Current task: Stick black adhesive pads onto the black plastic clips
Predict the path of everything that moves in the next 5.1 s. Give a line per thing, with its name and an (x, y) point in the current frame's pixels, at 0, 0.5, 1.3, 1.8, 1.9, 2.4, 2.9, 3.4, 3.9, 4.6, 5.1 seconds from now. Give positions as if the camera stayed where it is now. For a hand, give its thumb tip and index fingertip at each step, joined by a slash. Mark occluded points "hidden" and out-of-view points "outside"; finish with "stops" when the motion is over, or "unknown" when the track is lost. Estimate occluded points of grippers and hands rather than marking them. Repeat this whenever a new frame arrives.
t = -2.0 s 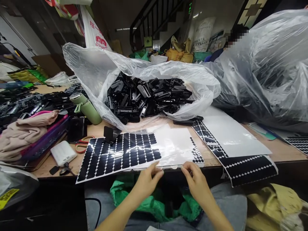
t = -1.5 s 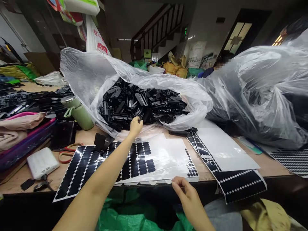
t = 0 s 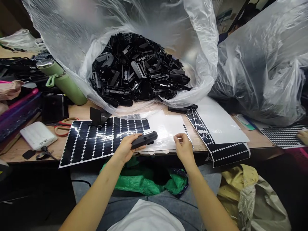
black plastic clip: (144, 139) (135, 134) (136, 140) (139, 144) (140, 145) (141, 147) (155, 161) hidden hidden hidden hidden
black plastic clip: (178, 110) (178, 110) (178, 110) (178, 110) (178, 110) (178, 110) (178, 110) (172, 110) (141, 120) (149, 137) (145, 139)
left hand: (140, 136)/(143, 135) (128, 131)/(131, 130) (131, 134)/(135, 133) (135, 138)/(139, 137) (135, 139)/(139, 138) (136, 140)/(141, 139) (152, 162)/(156, 157) (143, 117)/(143, 118) (138, 123)/(136, 120) (147, 142)/(144, 133) (146, 142)/(144, 134)
right hand: (174, 137)/(174, 138) (149, 134)/(151, 133) (151, 135)/(153, 138) (153, 139)/(155, 143) (153, 140)/(155, 143) (155, 140)/(156, 143) (174, 119)/(177, 117) (172, 117)/(175, 115) (175, 122)/(177, 113) (169, 135)/(168, 138) (153, 135)/(152, 138)

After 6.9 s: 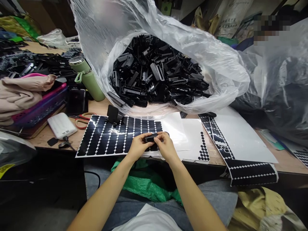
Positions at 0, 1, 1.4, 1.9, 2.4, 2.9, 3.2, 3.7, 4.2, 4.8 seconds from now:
black plastic clip: (153, 138) (154, 138) (154, 139) (162, 190) hidden hidden hidden hidden hidden hidden
black plastic clip: hidden hidden hidden hidden (128, 97) (151, 129) (151, 133) (151, 133) (148, 136) (149, 139)
left hand: (154, 143)/(152, 134) (154, 143)/(152, 134) (153, 144)/(150, 135) (144, 129)/(145, 122) (129, 98)/(131, 97) (152, 131)/(150, 131) (153, 138)/(152, 136) (152, 138)/(153, 135) (153, 142)/(154, 138) (153, 143)/(154, 139)
right hand: (156, 138)/(156, 140) (155, 138)/(155, 140) (171, 139)/(172, 140) (171, 143)/(171, 146) (169, 144)/(169, 146) (164, 149)/(163, 150) (164, 150)/(162, 152) (164, 150)/(162, 154) (153, 136)/(154, 139) (152, 136)/(153, 139)

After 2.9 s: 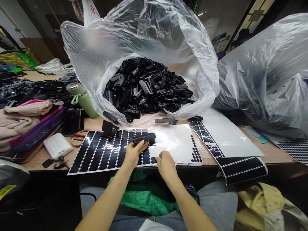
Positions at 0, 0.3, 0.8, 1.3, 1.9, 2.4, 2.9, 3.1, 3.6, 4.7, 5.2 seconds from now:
black plastic clip: (144, 139) (145, 143) (145, 142) (143, 146) (143, 148) (142, 146) (150, 145) (150, 145) (147, 145) (163, 178) hidden
left hand: (144, 140)/(143, 140) (146, 146)/(146, 145) (145, 146)/(146, 144) (146, 150)/(147, 147) (147, 151)/(147, 148) (147, 150)/(147, 146) (150, 148)/(150, 146) (150, 148)/(150, 146) (150, 148)/(151, 145) (160, 132)/(157, 133) (161, 129)/(160, 122)
right hand: (158, 157)/(158, 157) (158, 157)/(157, 159) (158, 157)/(157, 161) (146, 145)/(146, 147) (145, 145)/(146, 147) (148, 143)/(151, 141) (191, 137)/(190, 138) (192, 137)/(194, 138) (155, 142)/(155, 145) (172, 147)/(174, 149) (160, 162)/(161, 162)

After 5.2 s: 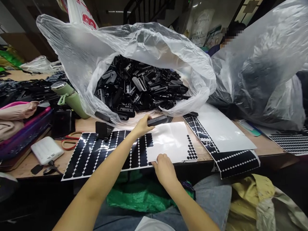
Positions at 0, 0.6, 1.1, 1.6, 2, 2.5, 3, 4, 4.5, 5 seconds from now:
black plastic clip: (158, 121) (150, 150) (151, 153) (151, 153) (151, 153) (151, 153) (152, 153) (150, 154) (149, 154) (157, 152)
left hand: (155, 128)/(154, 121) (149, 155)/(149, 146) (150, 159)/(151, 149) (150, 159)/(151, 149) (150, 159)/(151, 149) (150, 158)/(151, 149) (151, 158)/(152, 149) (152, 159)/(152, 149) (152, 158)/(153, 149) (157, 156)/(158, 148)
right hand: (155, 162)/(156, 162) (155, 165)/(156, 163) (166, 151)/(166, 153) (163, 150)/(165, 153) (163, 149)/(164, 152) (185, 155)/(186, 157) (188, 157)/(188, 159) (156, 149)/(156, 152) (155, 151)/(156, 152) (159, 157)/(162, 152)

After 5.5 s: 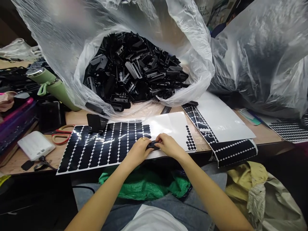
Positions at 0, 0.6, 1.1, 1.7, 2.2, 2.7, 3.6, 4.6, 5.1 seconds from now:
black plastic clip: (153, 145) (151, 146) (152, 146) (152, 146) (149, 153) hidden hidden hidden hidden
black plastic clip: (94, 108) (94, 108) (94, 108) (94, 108) (94, 108) (87, 104) (145, 142) (145, 157) (141, 149)
left hand: (153, 148)/(154, 142) (149, 149)/(150, 143) (149, 149)/(151, 143) (149, 148)/(150, 143) (136, 140)/(137, 130) (100, 105)/(98, 102) (145, 136)/(150, 135) (146, 149)/(150, 157) (140, 144)/(142, 148)
right hand: (156, 144)/(156, 143) (155, 143)/(156, 144) (157, 142)/(159, 138) (158, 140)/(163, 138) (155, 147)/(161, 149) (154, 179)/(158, 176) (188, 127)/(188, 129) (153, 152)/(153, 156) (145, 126)/(147, 125)

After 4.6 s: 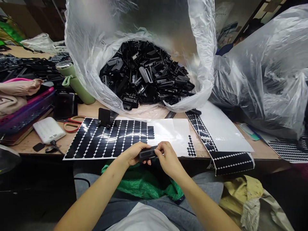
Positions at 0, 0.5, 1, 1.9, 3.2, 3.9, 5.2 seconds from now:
black plastic clip: (149, 153) (146, 146) (145, 146) (149, 153) hidden hidden hidden
left hand: (151, 147)/(154, 153) (145, 141)/(147, 145) (144, 141)/(146, 145) (154, 145)/(156, 152) (143, 135)/(146, 129) (142, 136)/(145, 129) (144, 136)/(142, 124)
right hand: (158, 149)/(157, 153) (151, 126)/(153, 126) (153, 126)/(153, 128) (154, 150)/(155, 155) (147, 136)/(152, 128) (161, 126)/(166, 122) (149, 126)/(150, 126)

